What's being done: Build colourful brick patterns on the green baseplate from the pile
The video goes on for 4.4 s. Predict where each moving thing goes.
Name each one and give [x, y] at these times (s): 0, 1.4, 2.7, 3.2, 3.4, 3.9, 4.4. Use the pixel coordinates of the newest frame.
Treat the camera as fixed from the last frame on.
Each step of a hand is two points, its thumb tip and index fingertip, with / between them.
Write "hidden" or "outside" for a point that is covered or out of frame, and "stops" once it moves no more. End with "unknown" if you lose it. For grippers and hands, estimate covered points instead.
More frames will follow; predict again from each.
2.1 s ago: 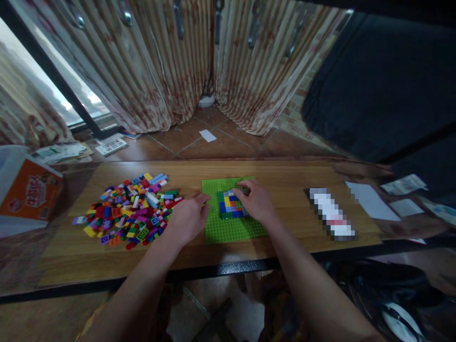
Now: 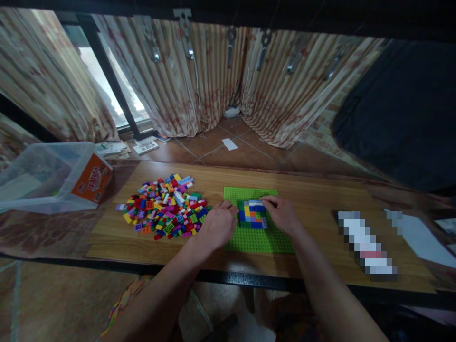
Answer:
left hand: [234, 218]/[236, 219] [234, 220]/[236, 220] [205, 199]/[207, 201] [152, 196]/[159, 190] [125, 198]/[130, 189] [132, 203]/[136, 198] [132, 199]/[133, 198]

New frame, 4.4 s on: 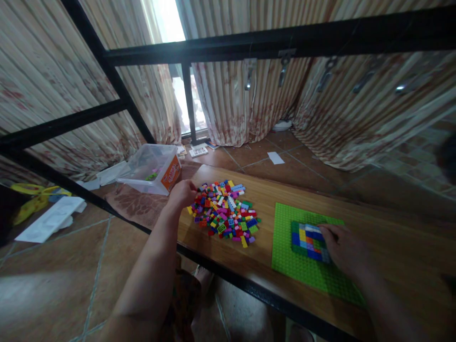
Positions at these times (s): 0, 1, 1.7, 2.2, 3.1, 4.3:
small red brick: hidden [290, 222] [294, 229] [282, 229] [264, 230] [264, 230]
small black brick: hidden hidden hidden [307, 226] [319, 224] [310, 223]
left hand: [195, 193]/[195, 192] [295, 226]/[293, 225] [299, 225]/[293, 233] [264, 228]/[261, 233] [249, 216]/[253, 216] [225, 201]/[227, 196]
right hand: [322, 228]/[317, 229] [292, 227]/[287, 224] [299, 233]/[298, 239] [306, 230]/[303, 230] [323, 228]/[316, 223] [312, 225]/[308, 218]

